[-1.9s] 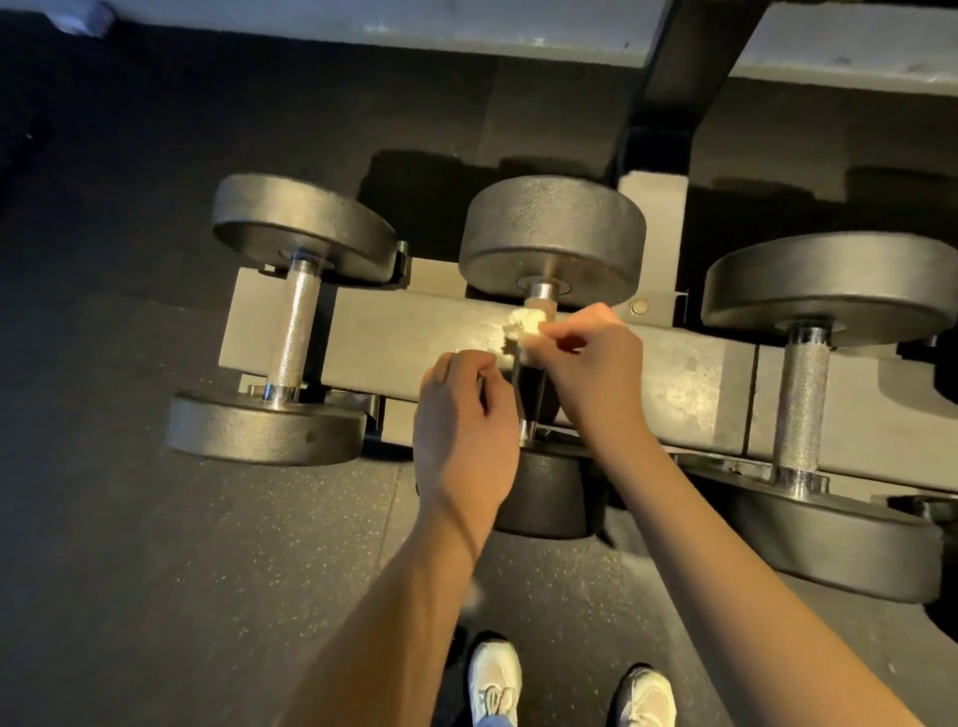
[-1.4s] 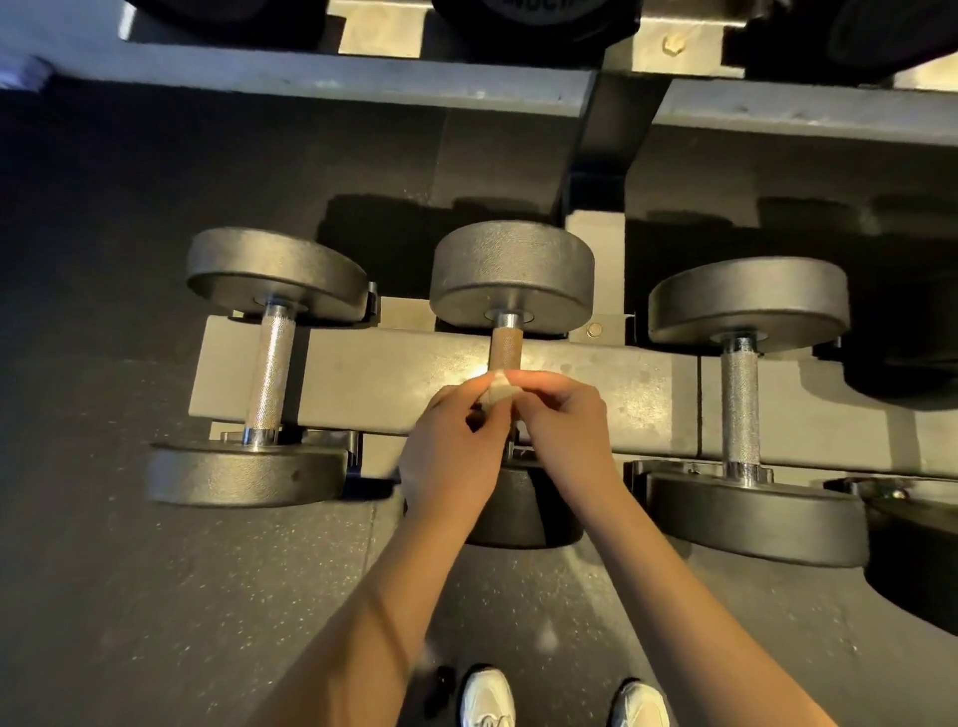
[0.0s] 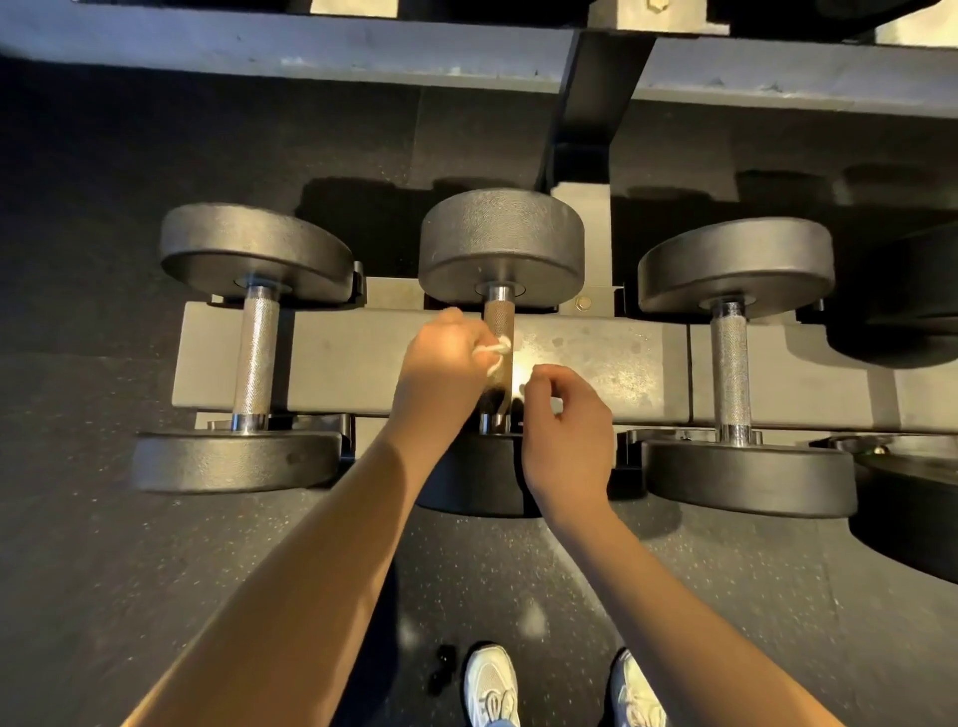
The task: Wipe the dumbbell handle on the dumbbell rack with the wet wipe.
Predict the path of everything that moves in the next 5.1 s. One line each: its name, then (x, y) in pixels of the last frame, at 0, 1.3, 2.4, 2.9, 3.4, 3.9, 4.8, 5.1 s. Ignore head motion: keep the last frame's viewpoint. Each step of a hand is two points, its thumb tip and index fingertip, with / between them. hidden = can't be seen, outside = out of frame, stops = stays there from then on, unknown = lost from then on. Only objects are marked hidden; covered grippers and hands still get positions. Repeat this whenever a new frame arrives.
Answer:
crumpled white wet wipe: (495, 352) (315, 355) (240, 343) (251, 363) (250, 350) (248, 376) (260, 311) (264, 330)
left hand: (495, 341)/(493, 354) (313, 356)/(317, 349) (246, 332)/(245, 358) (257, 363)/(243, 373) (257, 331)/(246, 340) (235, 342)/(247, 352) (158, 348)/(174, 381) (149, 344)/(187, 351)
right hand: (539, 373)/(516, 382) (486, 382)/(481, 403) (273, 381)/(247, 416) (283, 391)/(264, 418) (285, 393)/(279, 405) (255, 368)/(258, 346) (270, 300)/(274, 291) (271, 319)/(273, 310)

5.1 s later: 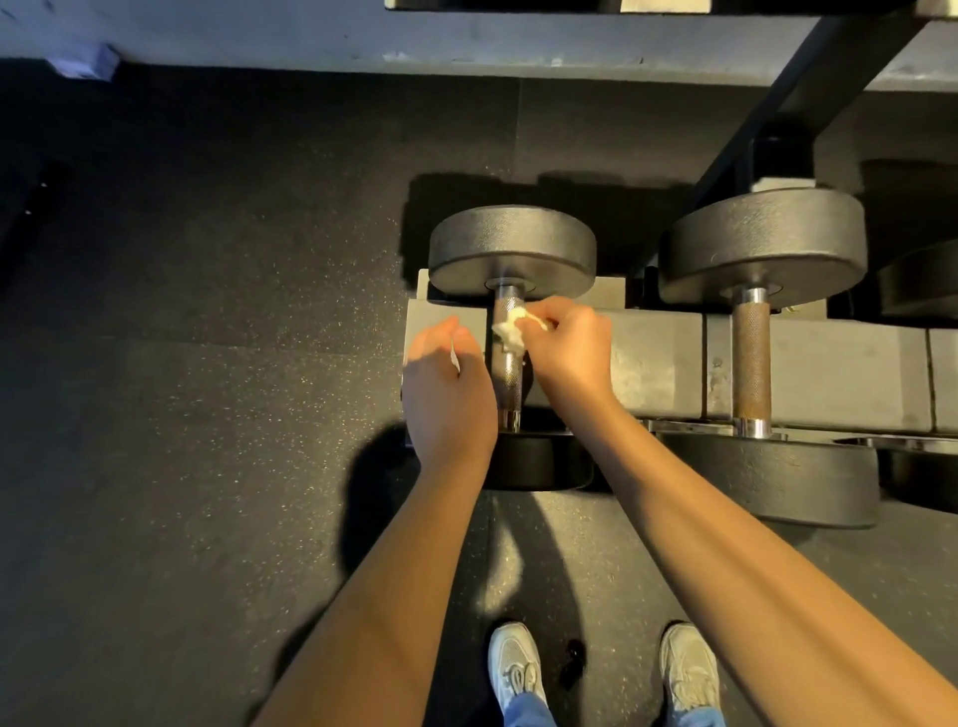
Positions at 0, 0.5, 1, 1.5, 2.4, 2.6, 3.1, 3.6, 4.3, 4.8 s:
crumpled white wet wipe: (513, 328) (516, 395) (646, 164) outside outside outside outside outside outside outside
left hand: (449, 341)/(456, 348) (453, 331)/(455, 318) (429, 206)/(426, 174) outside outside outside outside outside outside outside
right hand: (526, 318)/(520, 308) (518, 395)/(522, 400) (655, 147)/(650, 115) outside outside outside outside outside outside outside

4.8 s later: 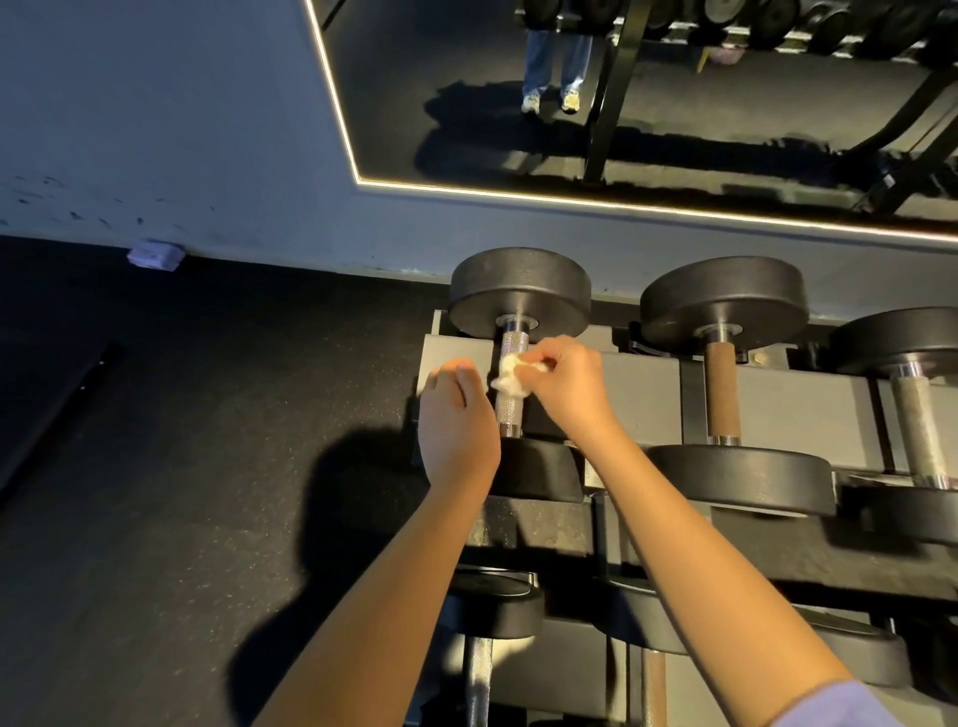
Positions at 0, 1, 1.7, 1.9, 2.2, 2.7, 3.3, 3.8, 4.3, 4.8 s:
crumpled white wet wipe: (510, 375) (503, 385) (695, 398) (738, 378) (725, 368) (721, 377) (726, 365) (714, 363) (701, 351) (709, 388)
left hand: (459, 361)/(485, 386) (471, 377)/(489, 395) (545, 367)/(529, 382) (620, 383)/(591, 386) (623, 402)/(584, 394) (619, 399)/(579, 391) (635, 398)/(586, 382) (635, 404)/(598, 362) (635, 405)/(589, 375) (635, 401)/(586, 385)
right hand: (522, 368)/(520, 363) (514, 376)/(506, 371) (719, 387)/(712, 383) (765, 366)/(757, 363) (726, 367)/(731, 371) (735, 375)/(730, 377) (744, 361)/(739, 362) (733, 358)/(730, 357) (711, 346)/(718, 338) (729, 379)/(726, 377)

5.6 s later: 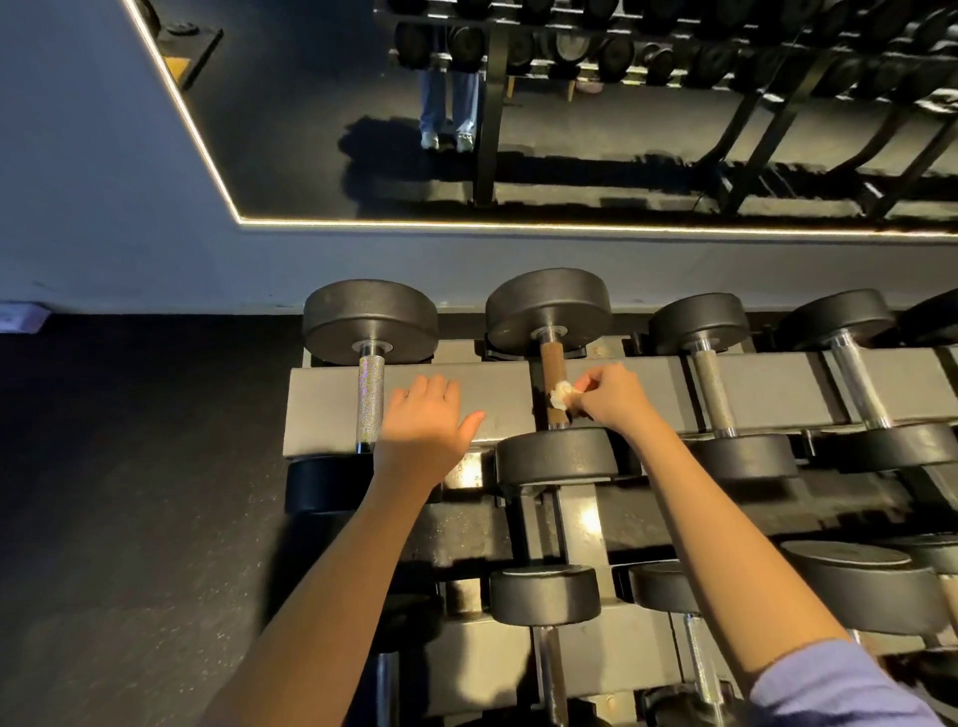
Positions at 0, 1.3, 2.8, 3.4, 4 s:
crumpled white wet wipe: (563, 396) (713, 362) (707, 369) (720, 391) (718, 393)
left hand: (474, 407)/(441, 405) (674, 402)/(638, 400) (664, 389)/(627, 399) (662, 387)/(625, 414) (660, 387)/(626, 409)
right hand: (573, 398)/(573, 397) (732, 358)/(724, 358) (720, 363)/(716, 371) (726, 383)/(724, 391) (724, 387)/(725, 394)

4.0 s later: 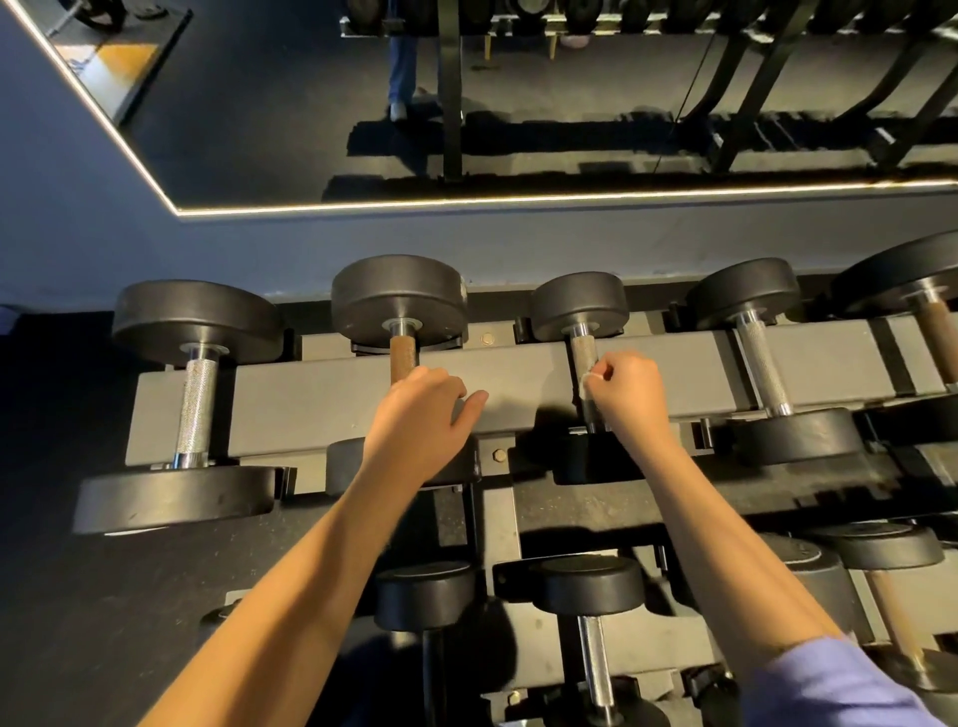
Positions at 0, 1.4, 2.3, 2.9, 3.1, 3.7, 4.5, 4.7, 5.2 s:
crumpled white wet wipe: (588, 384) (585, 396) (648, 516) (619, 702) (616, 715) (601, 704) (603, 659) (604, 652) (604, 632)
left hand: (483, 385)/(464, 408) (483, 390)/(465, 397) (519, 460)/(493, 458) (546, 678)/(550, 637) outside/(521, 722) outside/(490, 714) outside/(494, 711) outside/(495, 714) outside/(493, 720)
right hand: (595, 377)/(595, 385) (595, 382)/(597, 383) (654, 515)/(654, 521) (627, 690)/(627, 692) (622, 702)/(624, 701) (605, 695)/(611, 689) (613, 659)/(609, 655) (613, 649)/(610, 650) (606, 629)/(605, 630)

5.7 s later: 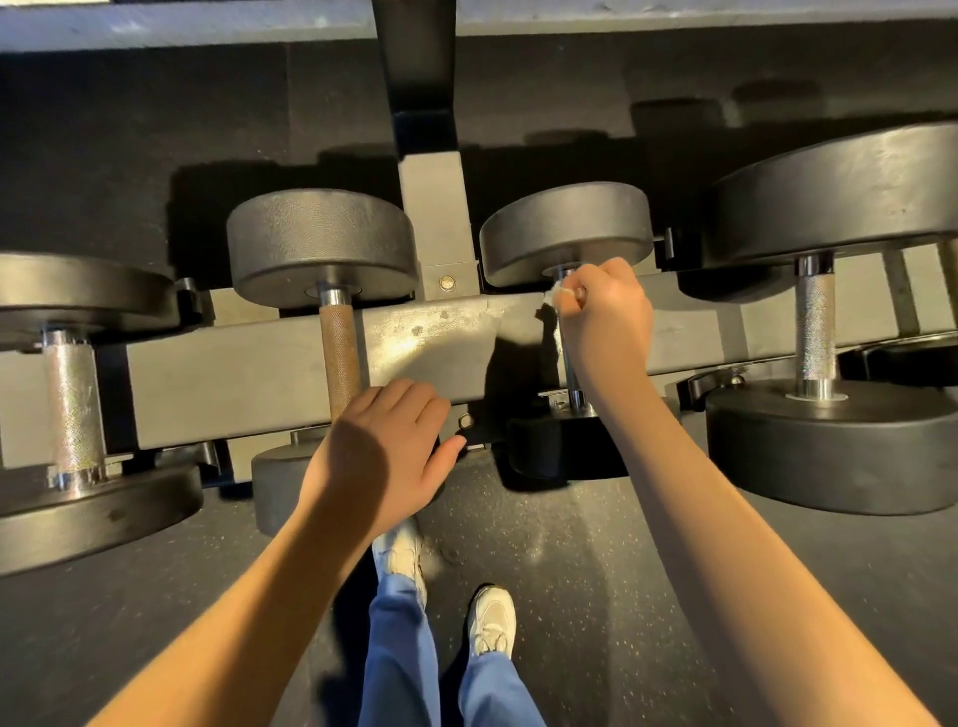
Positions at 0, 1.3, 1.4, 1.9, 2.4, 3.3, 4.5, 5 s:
crumpled white wet wipe: (561, 297) (575, 339) (581, 310) (695, 352) (838, 350) (823, 322) (807, 365) (826, 294)
left hand: (456, 428)/(429, 421) (451, 432)/(428, 426) (452, 433)/(433, 425) (629, 375)/(623, 333) (715, 391)/(686, 362) (708, 378)/(675, 360) (701, 378)/(673, 371) (705, 381)/(676, 379)
right hand: (577, 296)/(574, 296) (595, 331)/(598, 338) (601, 306)/(599, 310) (712, 340)/(709, 351) (867, 347)/(869, 354) (840, 317)/(840, 318) (835, 355)/(841, 347) (839, 294)/(844, 299)

